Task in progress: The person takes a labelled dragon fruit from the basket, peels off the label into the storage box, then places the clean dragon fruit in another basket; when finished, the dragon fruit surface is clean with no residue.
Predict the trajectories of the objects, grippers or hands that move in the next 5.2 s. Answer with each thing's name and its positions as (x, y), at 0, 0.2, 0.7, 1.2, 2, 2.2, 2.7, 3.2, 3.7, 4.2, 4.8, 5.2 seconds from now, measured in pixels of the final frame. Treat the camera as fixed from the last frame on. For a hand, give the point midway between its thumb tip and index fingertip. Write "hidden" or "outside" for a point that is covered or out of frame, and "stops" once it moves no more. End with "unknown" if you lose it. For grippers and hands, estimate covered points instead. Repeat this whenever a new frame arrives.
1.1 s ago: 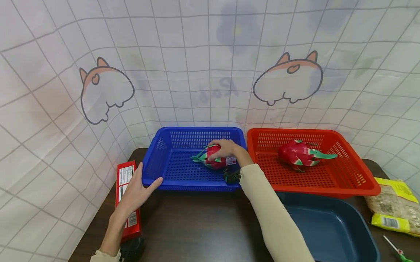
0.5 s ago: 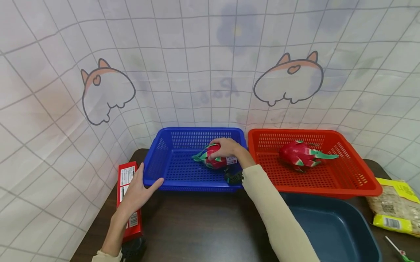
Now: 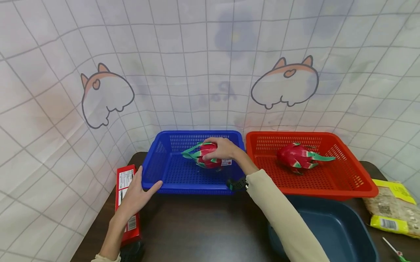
red dragon fruit with green tips: (208, 156) (206, 155) (209, 163) (212, 209) (212, 229) (213, 227) (214, 226) (215, 226) (220, 225) stops
white printed fruit label: (226, 162) (224, 162) (232, 174) (234, 195) (237, 230) (237, 239) (238, 236) (236, 228) (237, 226) stops
right hand: (203, 149) (200, 149) (205, 155) (208, 200) (207, 221) (208, 216) (210, 214) (219, 210) (234, 218) (230, 220) (228, 218) (228, 216)

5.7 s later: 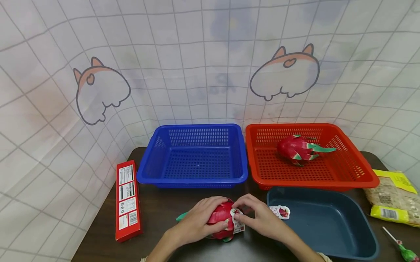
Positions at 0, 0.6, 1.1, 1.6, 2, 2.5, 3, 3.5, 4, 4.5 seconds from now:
white printed fruit label: (238, 221) (238, 222) (238, 223) (239, 223) (239, 224) (241, 224) (241, 226) (243, 228) (249, 216) (252, 206)
right hand: (231, 208) (234, 209) (236, 208) (236, 208) (235, 208) (237, 207) (237, 208) (239, 212) (248, 199) (255, 193)

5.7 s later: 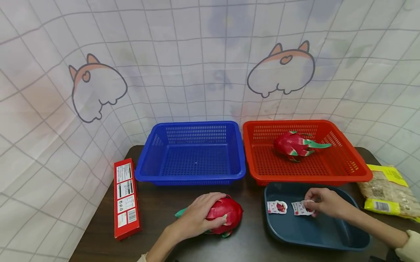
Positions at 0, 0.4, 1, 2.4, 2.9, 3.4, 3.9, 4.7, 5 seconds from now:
right hand: (300, 203) (302, 206) (301, 206) (302, 209) (309, 209) (333, 192) (366, 166) (351, 170) (352, 169)

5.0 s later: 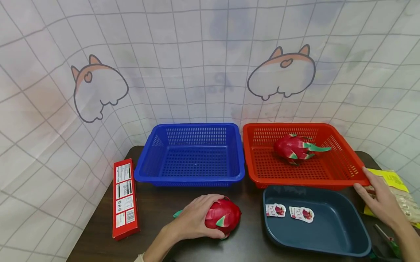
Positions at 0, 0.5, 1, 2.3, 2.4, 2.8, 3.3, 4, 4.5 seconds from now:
red dragon fruit with green tips: (221, 216) (221, 217) (221, 217) (304, 156) (310, 152) (319, 158) (318, 164) (316, 167) (315, 167)
left hand: (225, 211) (223, 215) (222, 213) (300, 154) (305, 151) (314, 156) (313, 164) (312, 168) (311, 167)

